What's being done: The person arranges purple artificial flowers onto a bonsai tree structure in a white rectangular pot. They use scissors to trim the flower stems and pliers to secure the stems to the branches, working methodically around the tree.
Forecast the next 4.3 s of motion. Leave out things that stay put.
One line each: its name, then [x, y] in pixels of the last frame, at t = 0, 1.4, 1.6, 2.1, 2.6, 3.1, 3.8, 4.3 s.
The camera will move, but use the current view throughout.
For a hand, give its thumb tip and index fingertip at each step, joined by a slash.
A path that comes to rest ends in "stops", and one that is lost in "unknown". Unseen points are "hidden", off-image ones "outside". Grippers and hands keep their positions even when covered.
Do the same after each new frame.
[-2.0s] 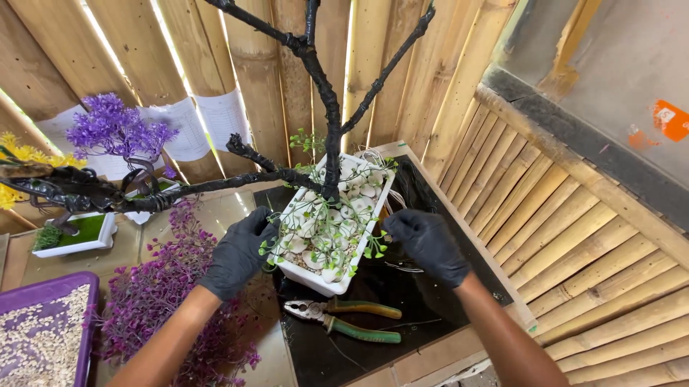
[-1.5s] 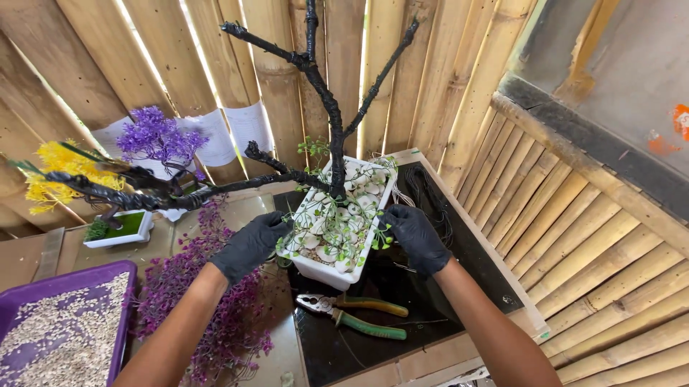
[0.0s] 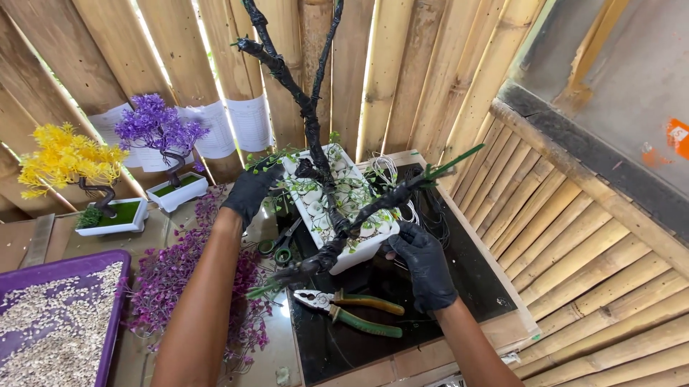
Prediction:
small green-handled scissors: [281, 245] [281, 245] [281, 245] [281, 245] [281, 245] [281, 245] [276, 264] [308, 262]
left hand: [292, 164]/[288, 171] [281, 209]/[265, 214] [250, 214]/[251, 217] [280, 266]/[265, 255] [263, 254]/[258, 245] [211, 253]/[208, 243] [233, 346]/[205, 308] [163, 288]/[153, 269]
right hand: [390, 236]/[391, 225] [386, 170]/[382, 168] [391, 172]/[384, 167] [397, 185]/[398, 176] [400, 188]/[402, 183] [424, 176]/[426, 181] [316, 267]/[276, 250] [323, 265]/[320, 248]

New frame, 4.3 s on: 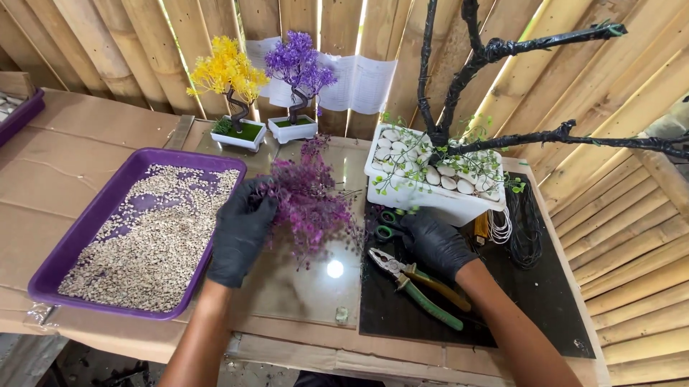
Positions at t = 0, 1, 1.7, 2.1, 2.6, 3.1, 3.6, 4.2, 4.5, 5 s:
pliers with green and yellow handles: [412, 282] [411, 283] [422, 281] [437, 279] [451, 279] [475, 286] [481, 260] [493, 264] [496, 272] [496, 272]
small green-handled scissors: [392, 226] [427, 239] stops
purple flower sprig: hidden hidden [343, 221] [287, 184] [208, 219] [292, 262] [300, 268] [307, 278] [308, 284] [303, 291]
left hand: [277, 198]/[272, 180] [354, 275]/[338, 267] [357, 225]/[358, 220] [303, 189]/[293, 184] [234, 227]/[209, 217] [308, 271]/[302, 257] [310, 282]/[299, 259] [320, 287]/[311, 270] [322, 290]/[312, 277] [315, 296]/[313, 289]
right hand: [399, 235]/[400, 220] [386, 279]/[382, 256] [395, 267]/[400, 258] [403, 250]/[405, 250] [429, 245]/[427, 234] [448, 242]/[447, 232] [449, 241]/[446, 241] [469, 312]/[471, 304] [475, 304]/[465, 314] [534, 237]/[524, 237]

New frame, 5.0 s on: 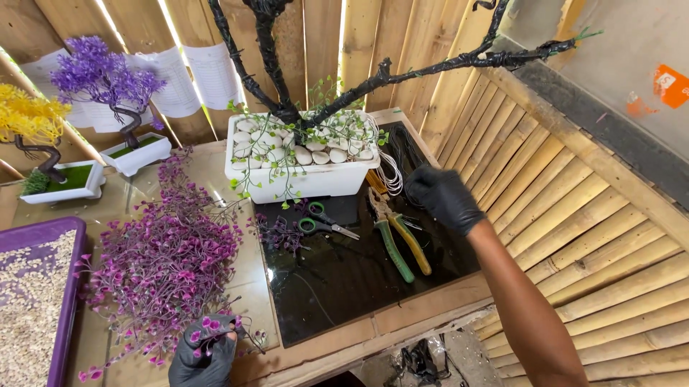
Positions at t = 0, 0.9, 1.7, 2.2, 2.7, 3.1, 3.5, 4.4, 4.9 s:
purple flower sprig: [215, 331] [260, 113] [294, 113] [267, 95] [302, 136] [312, 136] [298, 131] [300, 139] [293, 106]
left hand: [231, 329]/[227, 323] [280, 124]/[276, 122] [316, 127]/[318, 117] [301, 102]/[288, 93] [303, 133]/[318, 121] [307, 133]/[305, 146] [302, 137]/[299, 124] [300, 150]/[287, 120] [297, 111]/[289, 111]
right hand: [411, 184]/[403, 187] [353, 166]/[346, 149] [319, 139]/[319, 138] [330, 129]/[326, 123] [330, 138]/[320, 132] [337, 132]/[327, 130] [360, 123]/[356, 124] [336, 118]/[340, 119] [334, 139]/[315, 122]

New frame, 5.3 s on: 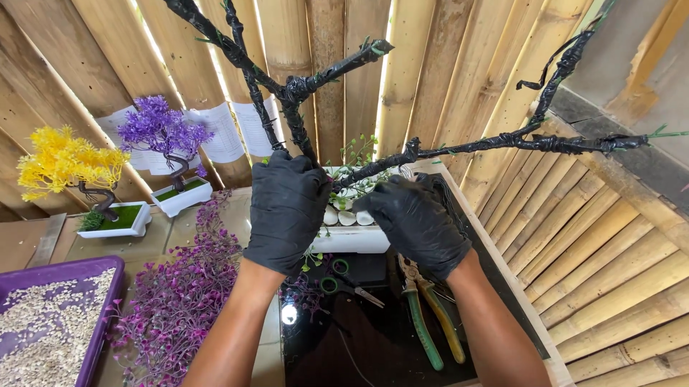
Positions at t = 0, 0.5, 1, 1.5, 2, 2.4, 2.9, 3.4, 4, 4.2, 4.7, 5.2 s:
purple flower sprig: [320, 172] [320, 172] [320, 171] hidden hidden hidden [336, 182] [343, 183] stops
left hand: [334, 176]/[320, 172] [335, 191]/[318, 176] [326, 180]/[312, 181] [338, 183]/[324, 181] [326, 180]/[321, 188] [327, 187]/[318, 190] [331, 186]/[321, 190] [336, 182]/[324, 186] [339, 181]/[326, 185] [341, 182]/[327, 185] [344, 183]/[330, 187] [347, 181]/[331, 186]
right hand: [366, 208]/[359, 208] [350, 216]/[338, 203] [349, 220]/[334, 210] [355, 220]/[340, 217] [362, 220]/[347, 222] [349, 227]/[341, 222] [356, 193]/[360, 173] [347, 185]/[357, 171] [347, 192]/[353, 173] [348, 187]/[354, 174] [338, 185]/[352, 173] [344, 185]/[355, 176]

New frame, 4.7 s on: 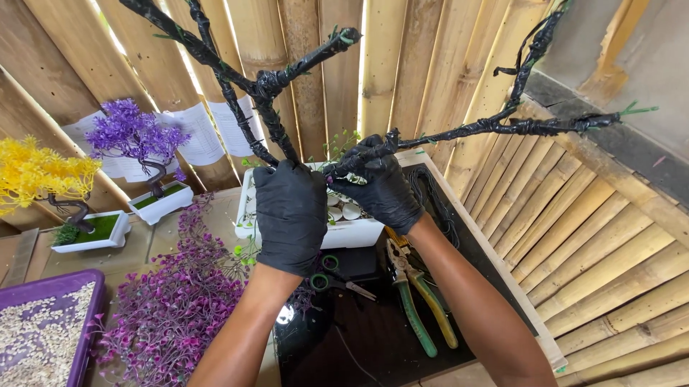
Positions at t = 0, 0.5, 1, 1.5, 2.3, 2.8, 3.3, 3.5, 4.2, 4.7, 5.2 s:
small green-handled scissors: [338, 279] [338, 279] [338, 279] [338, 279] [338, 279] [338, 279] [338, 279] [338, 279] [338, 279] [322, 313] [318, 302]
purple flower sprig: [328, 180] [329, 180] [330, 182] [289, 206] [289, 206] [289, 206] [289, 206] [289, 206] [289, 206] hidden hidden
purple flower sprig: [303, 296] [303, 296] [303, 296] [303, 296] [303, 296] [303, 296] [303, 296] [303, 296] [288, 283] [294, 289] [297, 289]
left hand: [327, 176]/[313, 181] [330, 175]/[314, 180] [332, 172]/[316, 179] [270, 175]/[277, 164] [284, 208]/[255, 199] [284, 207]/[267, 182] [287, 197]/[267, 191] [252, 173]/[245, 178] [75, 230]/[77, 203] [208, 247]/[211, 221] [264, 235]/[266, 212]
right hand: [322, 180]/[335, 166] [327, 178]/[338, 169] [325, 178]/[332, 166] [337, 180]/[343, 165] [295, 215]/[305, 178] [280, 199]/[296, 191] [320, 214]/[308, 203] [315, 215]/[306, 202] [299, 309]/[277, 299] [297, 284]/[288, 264] [300, 289]/[295, 280]

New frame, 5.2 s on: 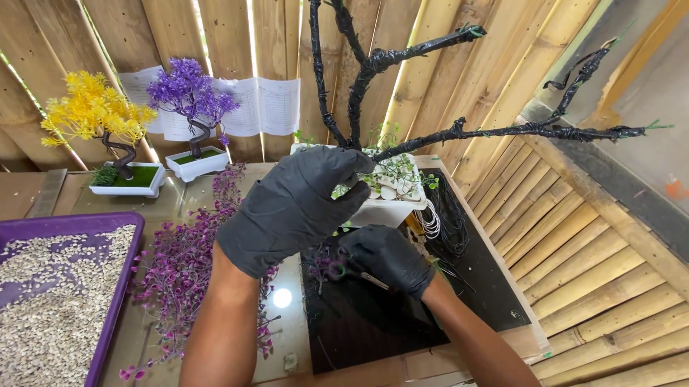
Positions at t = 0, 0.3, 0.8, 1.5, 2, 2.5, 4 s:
small green-handled scissors: [353, 271] [355, 268] [355, 274] [406, 252] [442, 208] hidden hidden
purple flower sprig: [325, 261] [343, 244] [377, 211] [333, 196] [331, 195] [333, 187] [346, 207]
left hand: [363, 185]/[369, 165] [366, 213]/[362, 202] [367, 235]/[364, 204] [324, 200]/[314, 211] [325, 201]/[327, 196] [332, 195]/[316, 206] [360, 196]/[358, 190]
right hand: [345, 254]/[340, 246] [362, 237]/[359, 228] [388, 223]/[403, 210] [423, 261]/[420, 257] [465, 214]/[458, 215] [430, 207]/[423, 208] [343, 222]/[340, 211]

